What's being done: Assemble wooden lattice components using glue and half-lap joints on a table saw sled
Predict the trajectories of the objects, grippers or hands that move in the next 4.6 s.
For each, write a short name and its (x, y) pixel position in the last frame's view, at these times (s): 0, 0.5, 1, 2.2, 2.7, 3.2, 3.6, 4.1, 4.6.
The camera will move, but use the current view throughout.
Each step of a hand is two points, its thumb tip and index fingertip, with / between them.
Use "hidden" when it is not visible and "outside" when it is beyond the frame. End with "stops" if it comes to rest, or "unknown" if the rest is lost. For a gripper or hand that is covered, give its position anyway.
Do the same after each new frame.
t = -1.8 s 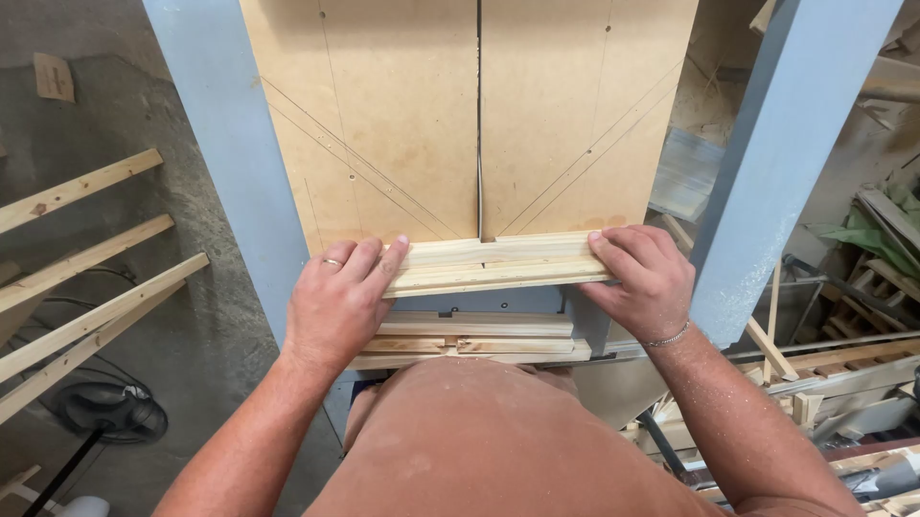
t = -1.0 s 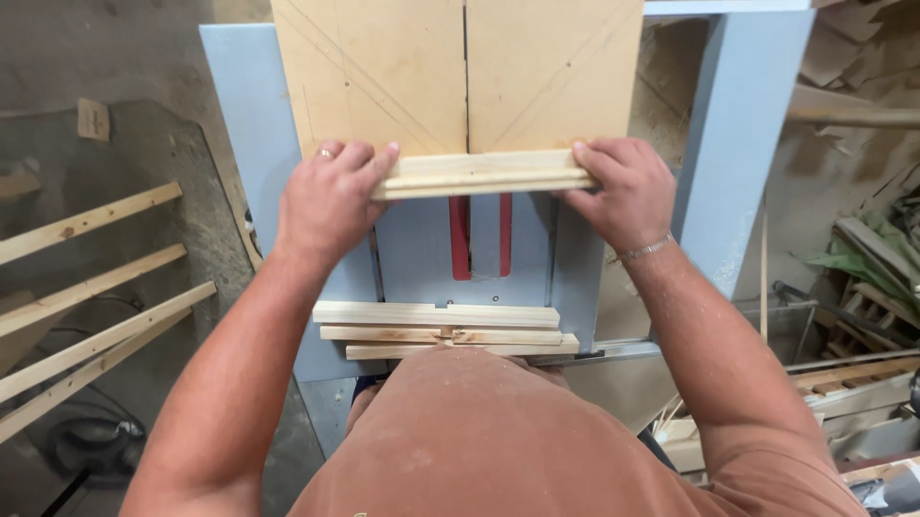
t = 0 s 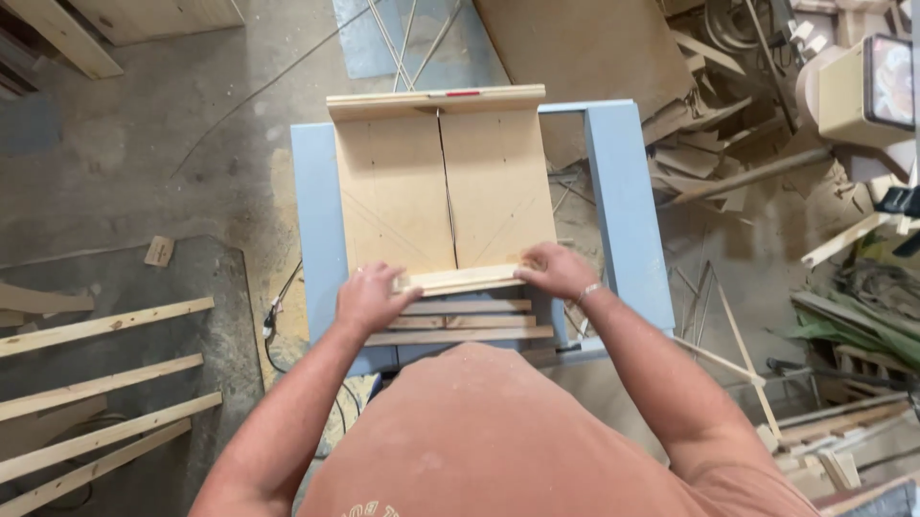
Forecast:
pale notched wooden strip: (463, 276) (437, 282) (354, 311) (303, 275) (359, 279) (398, 294) (400, 296) (399, 300) (409, 354)
pale notched wooden strip: (460, 306) (460, 306) (418, 307) (433, 285) (444, 298) (410, 296) (409, 296) (413, 293) (411, 356)
left hand: (422, 292)/(404, 273) (402, 308)/(382, 288) (347, 338)/(325, 325) (305, 293)/(313, 284) (353, 317)/(350, 312) (400, 326)/(402, 306) (396, 325)/(398, 317) (405, 330)/(402, 310) (416, 392)/(406, 352)
right hand: (515, 272)/(524, 258) (507, 259)/(508, 255) (466, 310)/(471, 305) (447, 305)/(453, 307) (450, 313)/(456, 310) (414, 322)/(437, 304) (422, 314)/(431, 317) (426, 315)/(441, 334) (406, 388)/(416, 351)

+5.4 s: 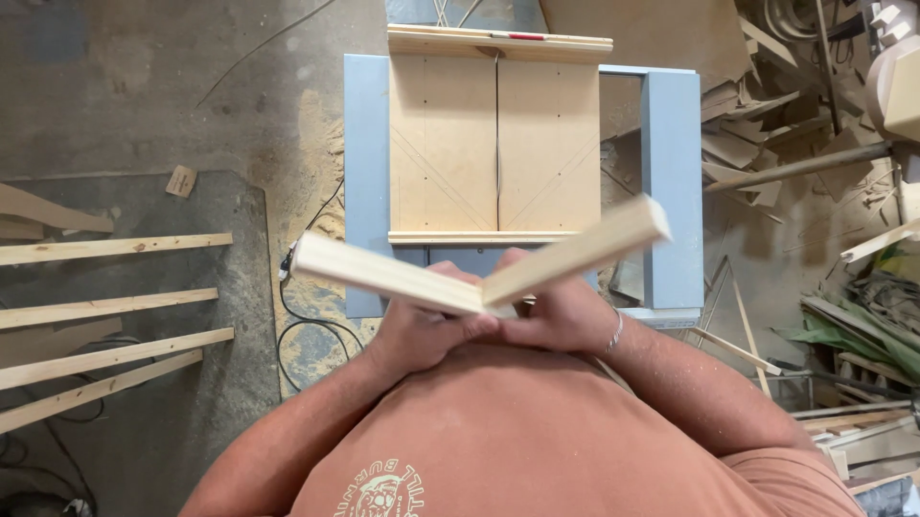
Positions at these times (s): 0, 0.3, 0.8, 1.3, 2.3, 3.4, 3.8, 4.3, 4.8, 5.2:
pale notched wooden strip: (492, 292) (469, 268) (453, 262) (451, 255) (461, 256) (469, 278) (483, 260) stops
pale notched wooden strip: (471, 299) (467, 276) (460, 270) (455, 259) (457, 265) (500, 240) (572, 150) (583, 114) (579, 112) (571, 115)
left hand: (494, 321)/(481, 296) (439, 262)/(465, 255) (440, 255)/(458, 282) (472, 269)/(451, 249) (463, 284)/(456, 277) (453, 271)/(459, 272) (506, 162)/(493, 110) (498, 105)/(487, 69) (494, 108)/(484, 70) (491, 112)/(479, 78)
right hand: (484, 325)/(499, 297) (459, 304)/(498, 289) (456, 289)/(478, 287) (474, 277)/(486, 262) (462, 279)/(499, 284) (536, 253)/(550, 236) (609, 157)/(633, 147) (618, 117)/(652, 105) (615, 116)/(646, 103) (606, 122)/(635, 109)

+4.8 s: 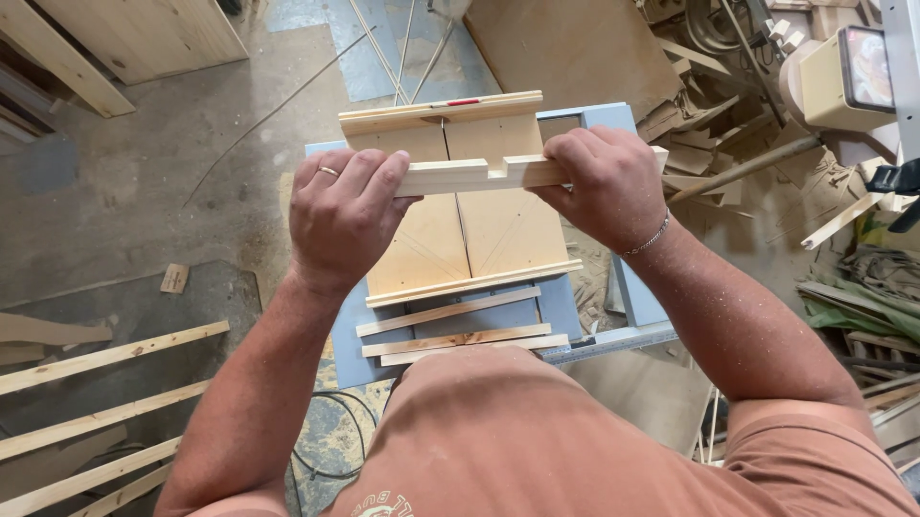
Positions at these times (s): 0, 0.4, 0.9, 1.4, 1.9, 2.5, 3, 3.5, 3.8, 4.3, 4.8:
plywood crosscut sled: (453, 198) (453, 198) (453, 198) (455, 183) (455, 188) (452, 178) (451, 177) (452, 177) (451, 176) (451, 167) (446, 149)
pale notched wooden strip: (496, 174) (491, 177) (485, 233) (476, 264) (477, 263) (469, 237) (469, 235) (469, 234) (468, 234) (468, 223) (459, 192)
left hand: (420, 184)/(403, 156) (420, 187)/(402, 162) (430, 253)/(422, 229) (447, 297)/(436, 263) (430, 287)/(426, 264) (422, 256)/(419, 240) (421, 254)/(419, 239) (422, 255)/(418, 239) (422, 255)/(418, 238) (424, 244)/(417, 227) (416, 213)/(410, 194)
right hand: (532, 170)/(552, 157) (527, 175)/(545, 162) (521, 241)/(526, 218) (504, 265)/(505, 255) (525, 277)/(520, 250) (516, 242)/(514, 223) (517, 240)/(515, 221) (517, 240)/(514, 219) (516, 239)/(515, 219) (512, 228)/(513, 208) (505, 199)/(505, 177)

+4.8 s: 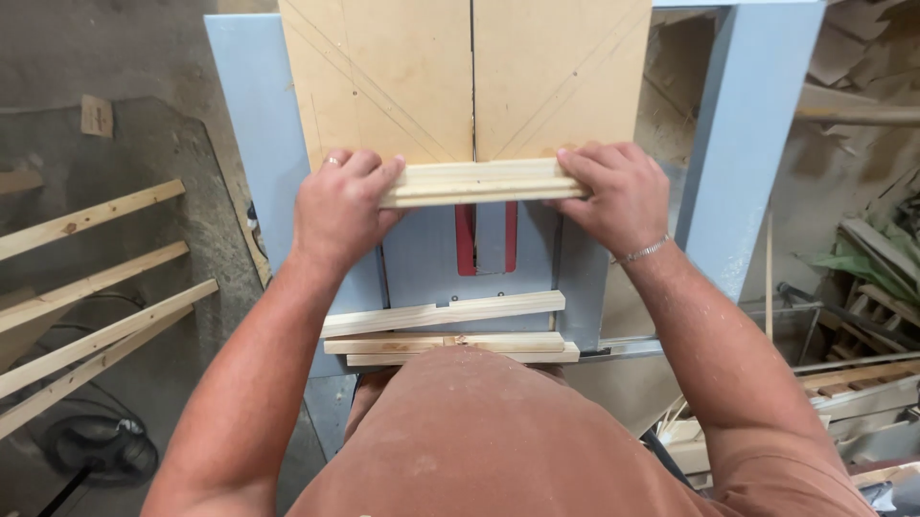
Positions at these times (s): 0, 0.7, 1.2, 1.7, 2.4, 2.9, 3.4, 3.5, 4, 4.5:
plywood crosscut sled: (470, 79) (476, 159) (474, 171) (462, 177) stops
pale notched wooden strip: (443, 312) (443, 312) (443, 312) (414, 316) (381, 361) (387, 369) (384, 354) (388, 351) (392, 463) (379, 499)
pale notched wooden strip: (480, 172) (483, 266) (465, 291) (284, 367) (339, 438) (353, 462) (363, 447) (363, 448) (405, 508) outside
left hand: (406, 198)/(400, 166) (428, 301)/(404, 264) (383, 325)/(370, 297) (324, 390)/(290, 362) (340, 469)/(357, 438) (364, 484)/(369, 473) (366, 471)/(376, 442) (370, 472)/(378, 439) outside/(400, 505) outside
right hand: (550, 193)/(560, 157) (542, 293)/(559, 252) (548, 306)/(558, 279) (483, 354)/(487, 326) (404, 480)/(406, 435) (410, 463)/(428, 441) (414, 446)/(432, 428) (417, 439)/(435, 423) outside/(380, 516) outside

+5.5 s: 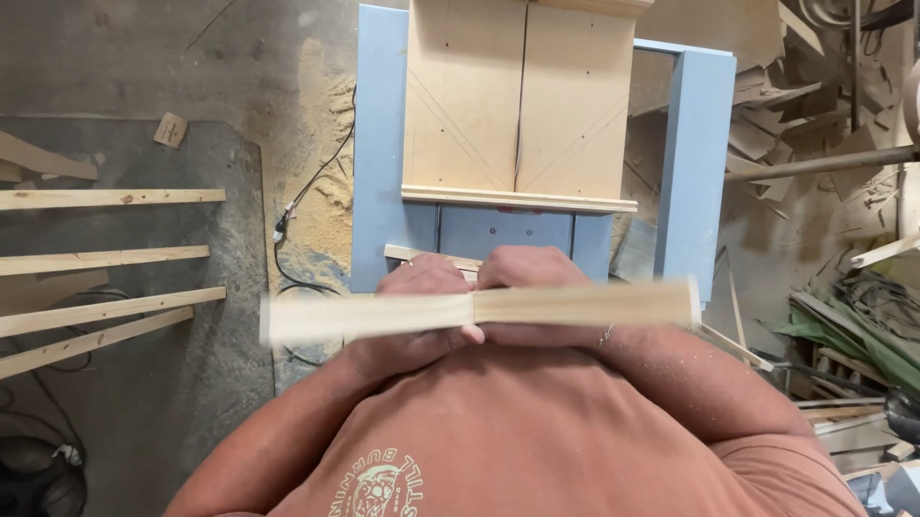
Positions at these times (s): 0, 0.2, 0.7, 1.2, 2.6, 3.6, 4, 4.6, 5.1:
pale notched wooden strip: (460, 309) (452, 289) (447, 283) (464, 266) (470, 279) (547, 240) (521, 204) (491, 228) (477, 210)
pale notched wooden strip: (484, 306) (475, 288) (471, 282) (487, 260) (493, 276) (604, 267) (556, 203) (512, 222) (490, 204)
left hand: (487, 336)/(471, 295) (450, 294)/(461, 278) (453, 291)/(444, 288) (483, 306)/(474, 283) (489, 299)/(480, 280) (586, 301)/(593, 228) (539, 235)/(531, 195) (517, 246)/(507, 229) (467, 211)/(466, 212)
right hand: (479, 317)/(472, 284) (468, 323)/(468, 278) (449, 314)/(470, 282) (480, 278)/(524, 286) (489, 303)/(482, 269) (571, 247)/(596, 222) (541, 226)/(551, 191) (488, 282)/(535, 271) (472, 246)/(486, 234)

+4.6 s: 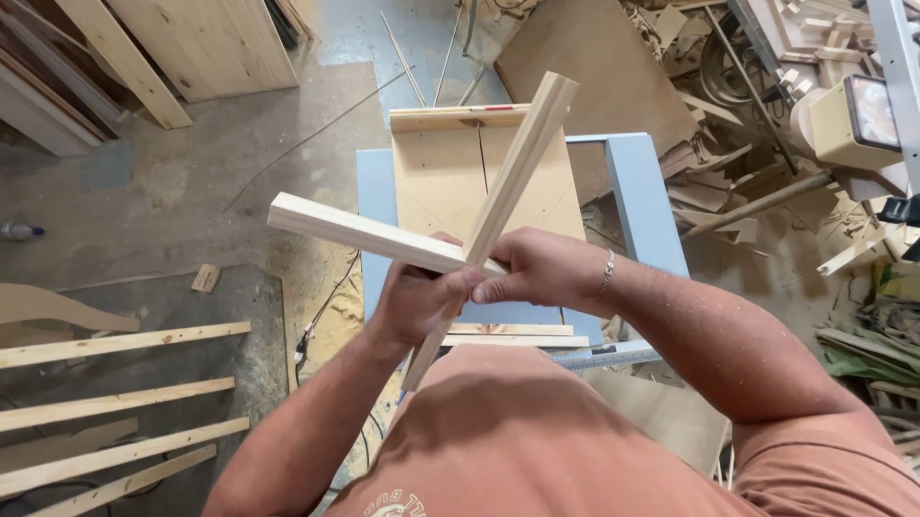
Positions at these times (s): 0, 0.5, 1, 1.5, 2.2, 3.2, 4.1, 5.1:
pale notched wooden strip: (460, 260) (450, 254) (438, 288) (394, 283) (378, 329) (378, 311) (374, 309) (322, 305)
pale notched wooden strip: (474, 253) (461, 250) (456, 287) (394, 276) (382, 323) (379, 307) (374, 306) (365, 279)
wooden strip with dark knot: (496, 329) (496, 329) (496, 329) (496, 329) (546, 314) (538, 298) (538, 298) hidden
plain pale wooden strip: (506, 340) (506, 340) (506, 340) (506, 340) (559, 321) (546, 307) (546, 307) hidden
left hand: (481, 268)/(473, 261) (443, 255)/(446, 262) (447, 296)/(452, 315) (396, 286)/(400, 299) (383, 332)/(385, 342) (375, 268)/(359, 297) (377, 336)/(347, 330) (379, 344)/(368, 343)
right hand: (464, 298)/(501, 288) (450, 278)/(463, 273) (436, 305)/(442, 293) (471, 309)/(472, 298) (597, 324)/(589, 303) (411, 320)/(419, 311) (399, 317)/(410, 305) (313, 302)/(339, 322)

